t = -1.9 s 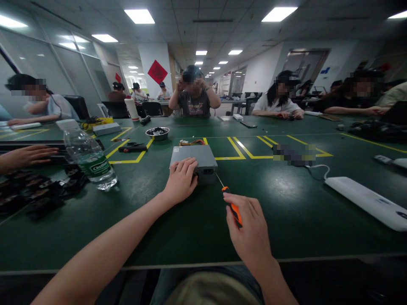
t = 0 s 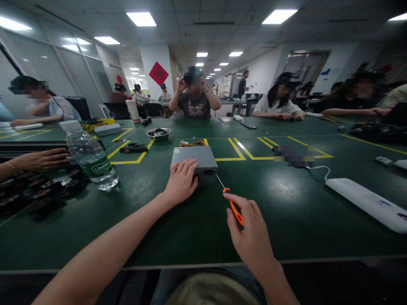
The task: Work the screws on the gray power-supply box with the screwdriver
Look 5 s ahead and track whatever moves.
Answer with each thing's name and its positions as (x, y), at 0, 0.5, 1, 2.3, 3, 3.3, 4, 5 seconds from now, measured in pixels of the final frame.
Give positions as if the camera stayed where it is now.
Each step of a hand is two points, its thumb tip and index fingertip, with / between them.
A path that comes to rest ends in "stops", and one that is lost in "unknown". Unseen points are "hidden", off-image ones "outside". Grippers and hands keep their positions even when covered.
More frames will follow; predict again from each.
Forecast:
right hand: (231, 209)/(226, 195) (237, 205)/(235, 194) (237, 205)/(234, 193) (237, 210)/(230, 203) (238, 208)/(232, 202) (234, 210)/(227, 204) (228, 206)/(223, 199) (231, 213)/(227, 208)

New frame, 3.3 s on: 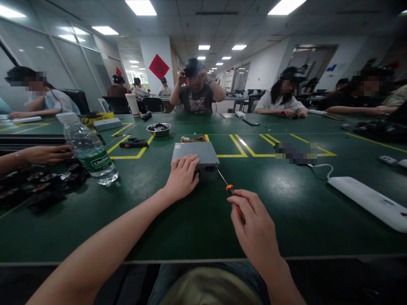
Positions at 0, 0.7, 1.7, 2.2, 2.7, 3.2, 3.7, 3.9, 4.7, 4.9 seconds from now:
orange and black screwdriver: (232, 191) (230, 193) (232, 192) (237, 190) (239, 187) (243, 181) (230, 187) (231, 187) (227, 190) (226, 189)
right hand: (237, 207)/(229, 200) (230, 203)/(225, 196) (233, 209)/(229, 204) (245, 202)/(240, 202) (246, 196)/(242, 197) (252, 188)/(248, 189) (235, 202)/(228, 200) (230, 204)/(231, 202) (226, 212)/(225, 204) (228, 209)/(227, 208)

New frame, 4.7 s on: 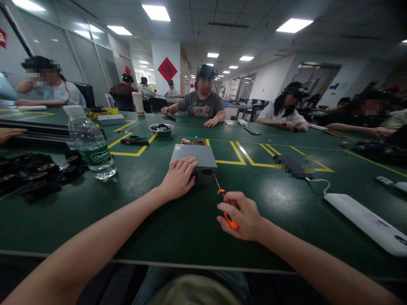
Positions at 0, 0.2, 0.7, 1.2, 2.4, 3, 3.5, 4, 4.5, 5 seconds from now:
orange and black screwdriver: (223, 196) (222, 195) (221, 193) (222, 192) (225, 185) (226, 186) (222, 189) (223, 189) (223, 188) (216, 194)
right hand: (220, 218)/(220, 209) (222, 215)/(221, 214) (222, 214)/(222, 213) (221, 208)/(216, 209) (225, 197)/(219, 197) (227, 195)/(222, 196) (221, 201)/(217, 204) (221, 202)/(217, 202) (221, 200)/(219, 201) (217, 212)/(215, 204)

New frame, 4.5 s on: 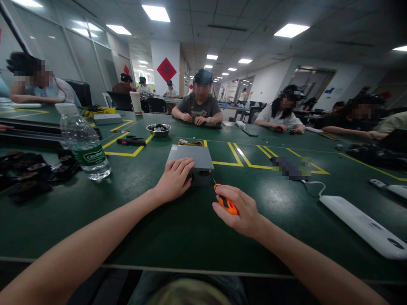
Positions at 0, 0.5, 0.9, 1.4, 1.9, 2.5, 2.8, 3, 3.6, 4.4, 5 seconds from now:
orange and black screwdriver: (219, 190) (211, 197) (207, 194) (206, 193) (206, 193) (207, 191) (207, 193) (207, 192) (208, 191) (216, 195) (224, 191)
right hand: (217, 202)/(215, 203) (212, 215)/(209, 207) (205, 211)/(203, 209) (206, 208)/(203, 205) (206, 209)/(204, 214) (211, 211)/(208, 213) (209, 209)/(205, 212) (209, 209)/(206, 210) (211, 209)/(207, 210) (218, 207)/(216, 212) (225, 200)/(223, 204)

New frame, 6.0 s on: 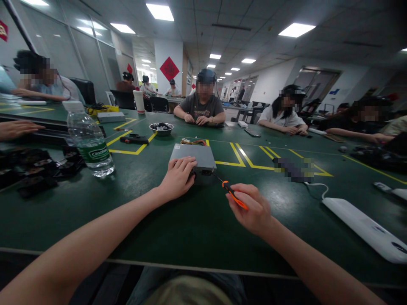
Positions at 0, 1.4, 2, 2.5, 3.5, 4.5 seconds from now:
right hand: (230, 197)/(230, 197) (232, 193)/(228, 191) (227, 196)/(227, 196) (232, 193)/(228, 193) (228, 196)/(224, 195) (225, 200)/(222, 201)

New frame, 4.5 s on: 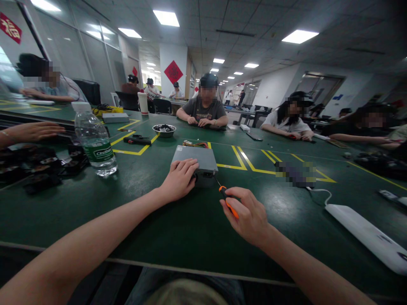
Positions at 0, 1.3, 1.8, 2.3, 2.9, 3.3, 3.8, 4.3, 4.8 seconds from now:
orange and black screwdriver: (225, 193) (213, 203) (208, 204) (203, 208) (206, 202) (205, 203) (208, 196) stops
right hand: (226, 203)/(223, 204) (209, 221)/(203, 217) (198, 237)/(197, 219) (198, 242)/(196, 228) (204, 230)/(200, 220) (201, 233)/(199, 221) (209, 222)/(202, 221) (210, 219)/(205, 220) (209, 216)/(204, 214)

